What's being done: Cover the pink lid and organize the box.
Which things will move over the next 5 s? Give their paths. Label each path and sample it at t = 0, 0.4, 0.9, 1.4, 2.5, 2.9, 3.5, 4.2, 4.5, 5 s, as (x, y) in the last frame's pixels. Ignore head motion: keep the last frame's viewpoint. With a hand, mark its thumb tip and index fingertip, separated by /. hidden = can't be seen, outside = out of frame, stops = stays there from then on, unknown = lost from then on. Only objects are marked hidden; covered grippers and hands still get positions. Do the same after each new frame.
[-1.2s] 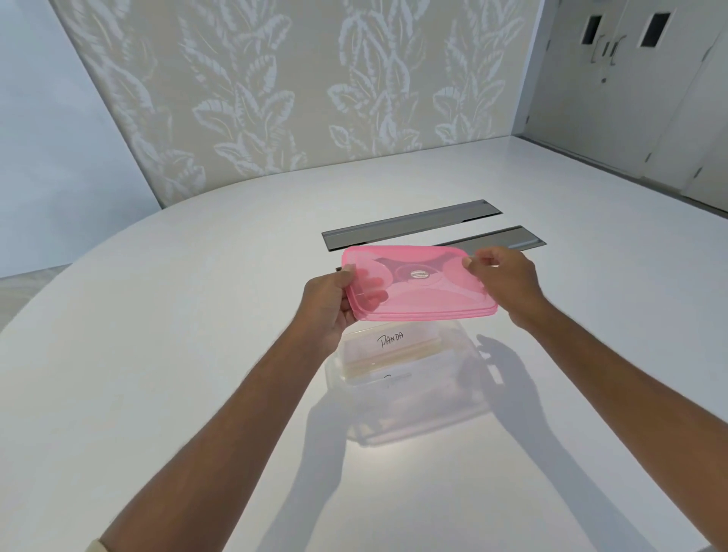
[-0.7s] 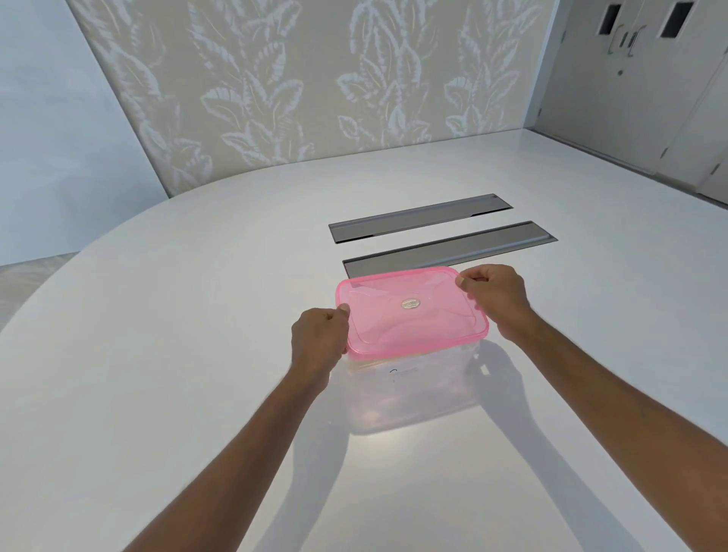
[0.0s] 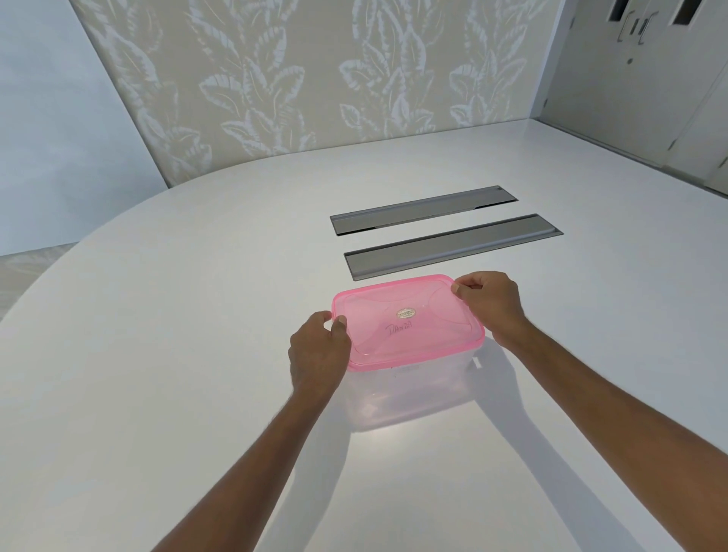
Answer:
left hand: (336, 315)/(328, 311) (335, 321)/(330, 319) (335, 325)/(328, 297) (333, 296)/(333, 303) (334, 296)/(334, 303) (333, 295)/(332, 305) (334, 295)/(332, 305) (333, 296)/(330, 307) (331, 299)/(323, 320) (335, 324)/(330, 346)
right hand: (457, 287)/(455, 286) (455, 288)/(455, 287) (458, 287)/(456, 289) (464, 291)/(456, 296) (429, 257)/(442, 290) (429, 261)/(444, 286) (404, 265)/(424, 281) (415, 252)/(434, 286) (444, 269)/(470, 300) (455, 285)/(472, 322)

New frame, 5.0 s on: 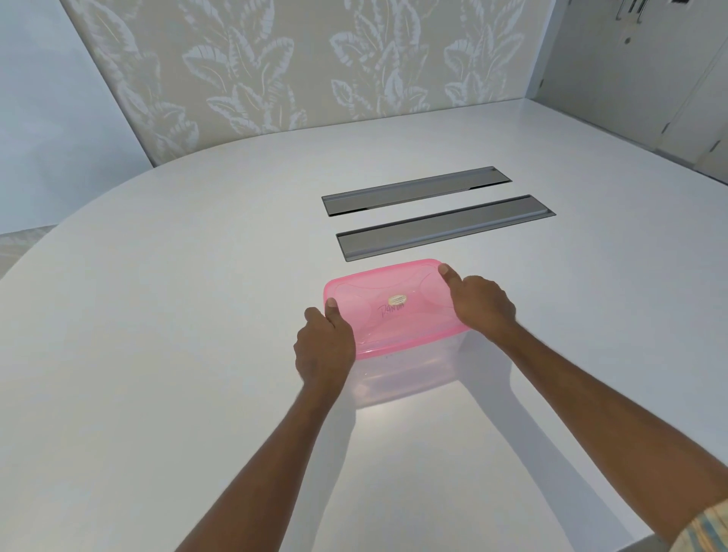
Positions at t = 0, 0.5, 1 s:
left hand: (326, 303)/(322, 325) (321, 296)/(321, 324) (321, 270)/(327, 304)
right hand: (448, 264)/(464, 301) (446, 260)/(464, 289) (423, 243)/(435, 269)

